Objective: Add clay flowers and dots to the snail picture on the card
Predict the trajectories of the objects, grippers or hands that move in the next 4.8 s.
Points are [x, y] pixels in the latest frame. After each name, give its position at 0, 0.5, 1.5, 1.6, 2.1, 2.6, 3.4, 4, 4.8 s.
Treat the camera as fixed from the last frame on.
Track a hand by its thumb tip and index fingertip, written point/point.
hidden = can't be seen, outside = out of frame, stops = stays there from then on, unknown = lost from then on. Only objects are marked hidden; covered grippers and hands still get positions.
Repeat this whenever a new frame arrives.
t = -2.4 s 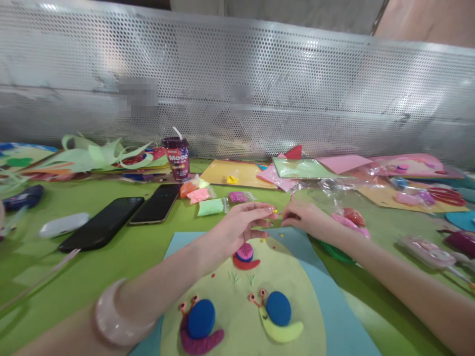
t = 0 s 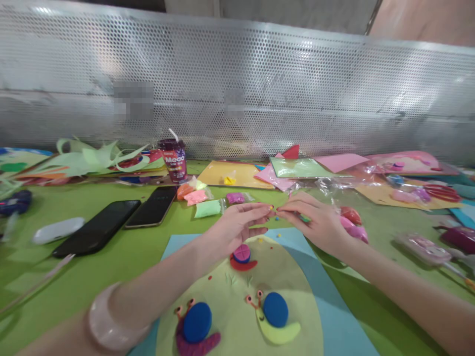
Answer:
left hand: [270, 208]/[271, 207] [267, 206]/[268, 204] [270, 208]/[269, 206] [271, 208]/[270, 206] [276, 213]/[272, 210] [276, 215]/[273, 211] [277, 215]/[273, 214] [277, 214]/[273, 214] [274, 209]/[270, 212]

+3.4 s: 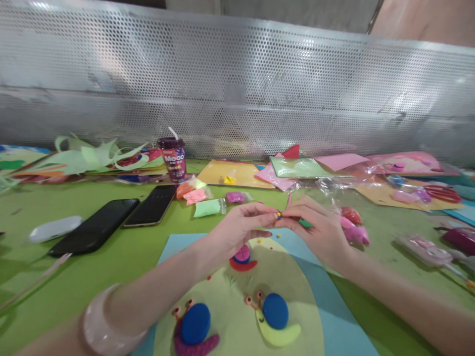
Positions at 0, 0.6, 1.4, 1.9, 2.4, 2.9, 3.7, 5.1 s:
small yellow clay flower: [278, 215] [279, 215] [275, 209] [271, 205] [276, 210] stops
left hand: [278, 215]/[274, 214] [278, 214]/[274, 214] [274, 210]/[271, 212] [271, 207]/[269, 207] [275, 211]/[271, 213] [277, 213]/[272, 215] [277, 214]/[274, 217] [274, 210]/[270, 212]
right hand: [280, 217]/[281, 220] [283, 215]/[276, 213] [283, 212]/[278, 210] [281, 234]/[277, 240] [282, 213]/[279, 214] [282, 214]/[279, 216] [284, 213]/[277, 213] [279, 212]/[279, 221]

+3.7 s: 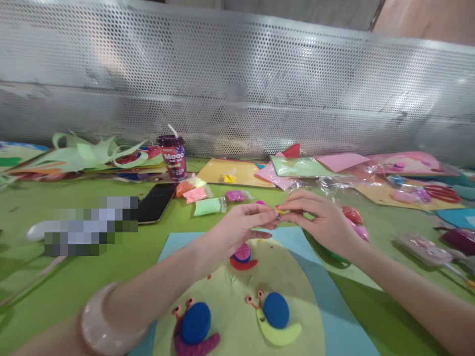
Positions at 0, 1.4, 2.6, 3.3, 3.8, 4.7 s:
small yellow clay flower: [280, 212] [278, 210] [267, 203] [269, 202] [276, 209] [277, 210]
left hand: [278, 213]/[275, 216] [275, 210]/[271, 211] [267, 202]/[264, 202] [268, 202]/[266, 201] [274, 208]/[272, 206] [277, 210]/[275, 207]
right hand: [285, 212]/[278, 212] [280, 211]/[280, 220] [264, 240]/[256, 240] [282, 211]/[281, 212] [284, 210]/[280, 212] [283, 213]/[278, 210]

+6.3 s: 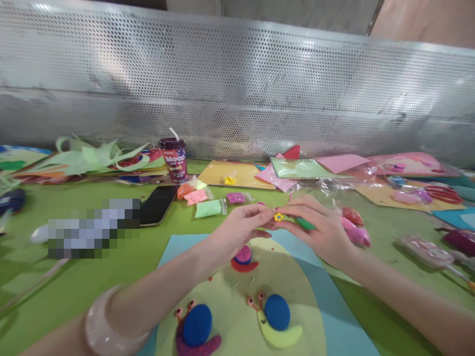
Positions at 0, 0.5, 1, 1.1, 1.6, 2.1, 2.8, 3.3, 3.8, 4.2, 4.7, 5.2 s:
left hand: [278, 210]/[275, 217] [278, 211]/[275, 216] [278, 211]/[275, 213] [278, 212]/[276, 212] [275, 207]/[275, 210] [276, 209]/[274, 211] [277, 212]/[275, 211] [277, 212]/[274, 214] [276, 210]/[274, 210] [278, 214]/[274, 216] [282, 221]/[280, 222] [280, 221]/[279, 224]
right hand: [280, 221]/[277, 214] [280, 219]/[278, 212] [279, 216]/[276, 224] [279, 216]/[275, 223] [281, 214]/[282, 226] [279, 217]/[280, 227] [281, 213]/[281, 225] [281, 212]/[280, 218] [283, 211]/[281, 218] [282, 209]/[281, 216] [281, 212]/[281, 219] [278, 212]/[276, 218]

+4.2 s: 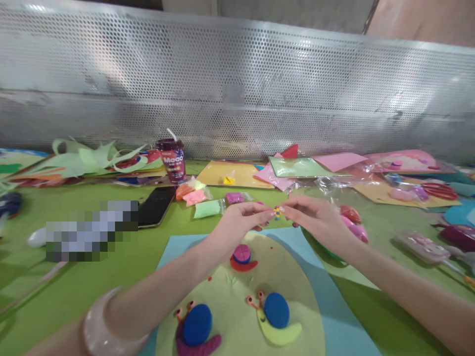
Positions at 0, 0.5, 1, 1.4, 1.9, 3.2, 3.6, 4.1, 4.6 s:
small yellow clay flower: [277, 210] [276, 214] [275, 214] [274, 214] [274, 213] [223, 271] [223, 268] [224, 270] [226, 271]
left hand: [276, 212]/[273, 215] [280, 220]/[279, 221] [279, 219]/[277, 222] [273, 211]/[274, 217] [275, 216]/[272, 223] [255, 196]/[261, 206] [257, 198]/[261, 208] [259, 201]/[264, 209] [258, 202]/[264, 210]
right hand: [281, 208]/[279, 215] [279, 210]/[280, 218] [276, 211]/[275, 217] [276, 212]/[273, 216] [273, 215]/[271, 217] [222, 277]/[219, 280] [224, 273]/[223, 277] unknown

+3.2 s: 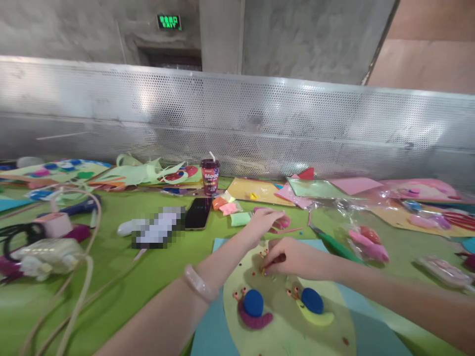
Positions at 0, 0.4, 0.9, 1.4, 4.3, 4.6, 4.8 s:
left hand: [286, 211]/[290, 220] [288, 213]/[291, 221] [290, 215]/[293, 223] [289, 216]/[293, 224] [280, 232]/[281, 226] unknown

